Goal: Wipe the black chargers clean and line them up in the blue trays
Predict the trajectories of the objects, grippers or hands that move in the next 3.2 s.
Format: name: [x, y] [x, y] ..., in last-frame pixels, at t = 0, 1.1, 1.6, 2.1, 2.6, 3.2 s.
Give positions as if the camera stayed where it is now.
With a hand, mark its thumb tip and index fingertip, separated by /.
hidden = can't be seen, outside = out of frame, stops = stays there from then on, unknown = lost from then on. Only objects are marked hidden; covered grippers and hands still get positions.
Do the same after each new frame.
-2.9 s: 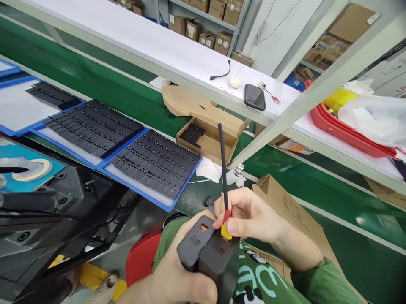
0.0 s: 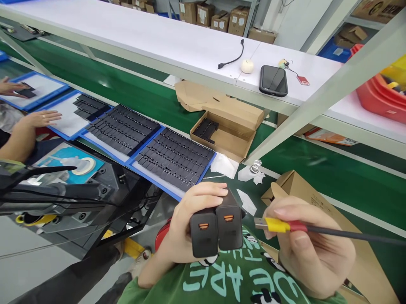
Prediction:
black USB charger: [229, 225] [229, 202] [226, 200] [222, 202] [186, 187] [190, 198]
black USB charger: [204, 232] [219, 224] [204, 202] [195, 211] [170, 205] [173, 219]
short black USB cable with yellow plug: hidden [291, 247] [289, 239] hidden hidden [217, 262]
left hand: [234, 249]/[222, 203] [225, 211]/[229, 200] [224, 205]/[229, 204] [214, 217]/[219, 224] [194, 201]/[164, 178] [196, 228]/[178, 187]

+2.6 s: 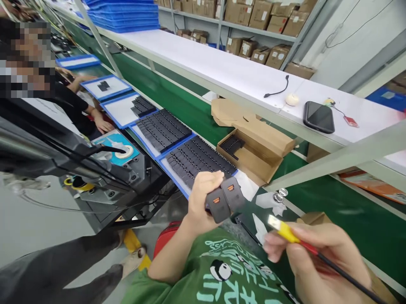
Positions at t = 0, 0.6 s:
black USB charger: [233, 193] [239, 204]
black USB charger: [217, 205] [223, 219]
left hand: [235, 209]/[219, 180] [241, 233]/[231, 192]

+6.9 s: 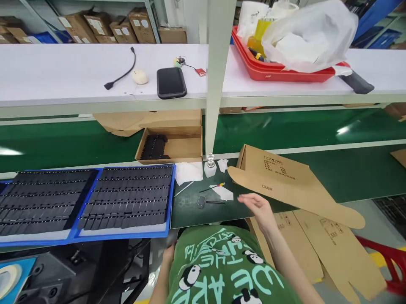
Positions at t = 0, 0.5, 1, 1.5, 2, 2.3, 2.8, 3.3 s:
black USB charger: [201, 203] [201, 203] [196, 205] [165, 199] [166, 182] [178, 175] [252, 183] outside
right hand: [245, 198]/[244, 197] [227, 200]/[227, 198] [196, 204]/[196, 200] [185, 191]/[176, 206] [189, 182]/[174, 194] [198, 180]/[182, 190] [250, 186]/[232, 192] outside/[392, 214]

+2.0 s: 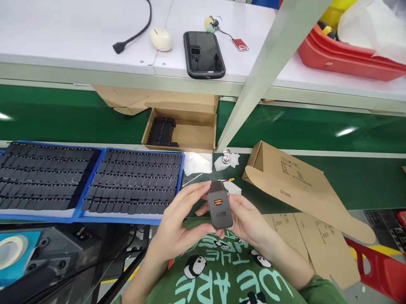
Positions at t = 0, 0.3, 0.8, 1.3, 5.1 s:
black USB charger: [219, 207] [234, 197] [333, 219] outside hidden
left hand: [214, 232]/[209, 186] [223, 227]/[221, 181] [245, 187]/[251, 186] [313, 148]/[301, 152] unknown
right hand: [229, 194]/[206, 204] [239, 192]/[214, 199] [300, 206]/[272, 208] outside unknown

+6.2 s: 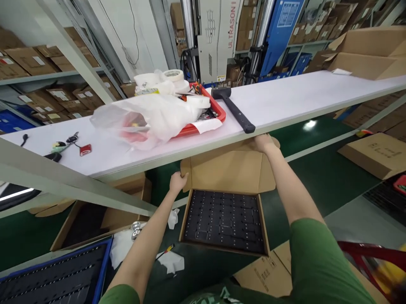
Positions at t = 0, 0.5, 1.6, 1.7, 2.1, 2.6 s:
printed cardboard box of chargers: [225, 215] [222, 219] [221, 222] [221, 223] [222, 230] [223, 239]
left hand: [188, 175]/[185, 175] [184, 197]/[181, 196] [188, 217]/[190, 215] unknown
right hand: [246, 141]/[248, 137] [295, 203]/[312, 188] unknown

